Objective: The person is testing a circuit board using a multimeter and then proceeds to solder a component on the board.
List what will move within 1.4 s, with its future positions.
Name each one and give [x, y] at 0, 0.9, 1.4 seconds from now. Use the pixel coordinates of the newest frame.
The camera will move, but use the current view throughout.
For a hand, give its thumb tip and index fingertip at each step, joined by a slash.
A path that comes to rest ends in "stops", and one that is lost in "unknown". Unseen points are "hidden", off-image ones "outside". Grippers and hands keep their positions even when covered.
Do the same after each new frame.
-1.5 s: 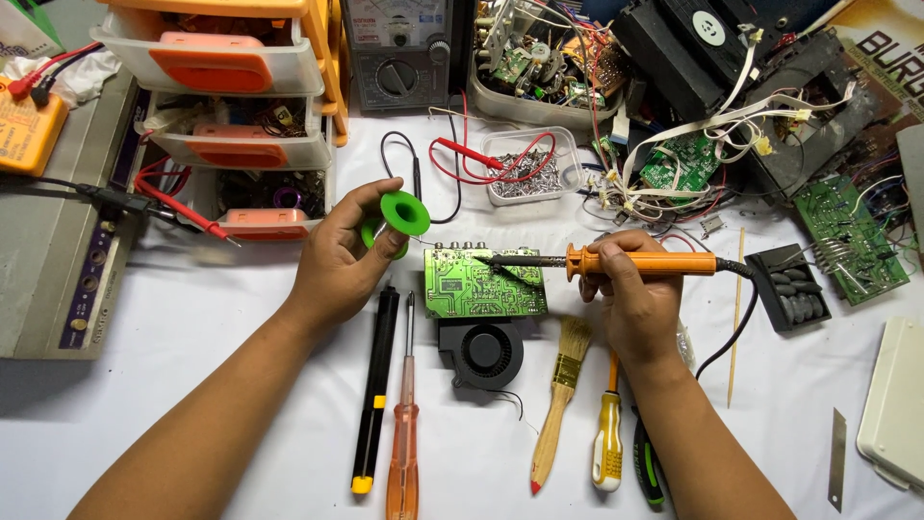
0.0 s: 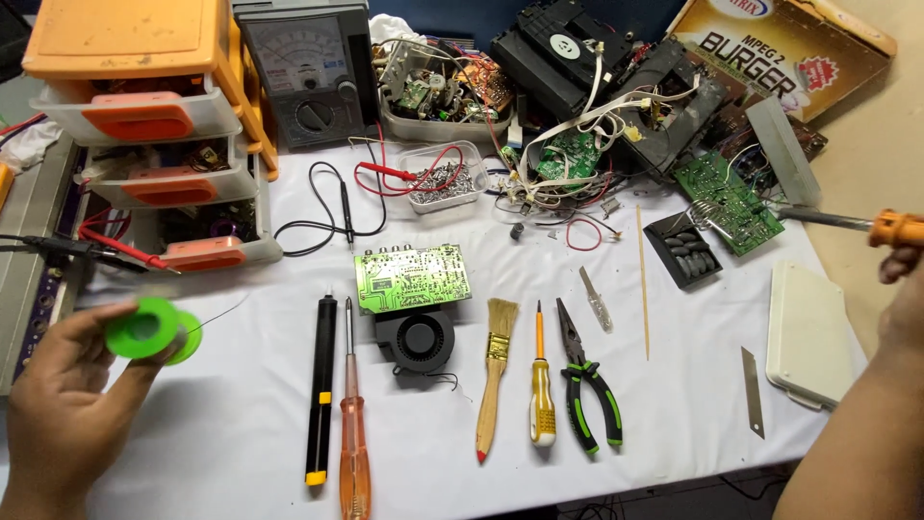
orange-handled soldering iron: [895, 228] [782, 237] [777, 240]
left hand: [164, 358]/[128, 308] [177, 354]/[159, 337] [86, 401]/[26, 371]
right hand: outside/[909, 217] [794, 225]/[795, 234] [753, 329]/[745, 315]

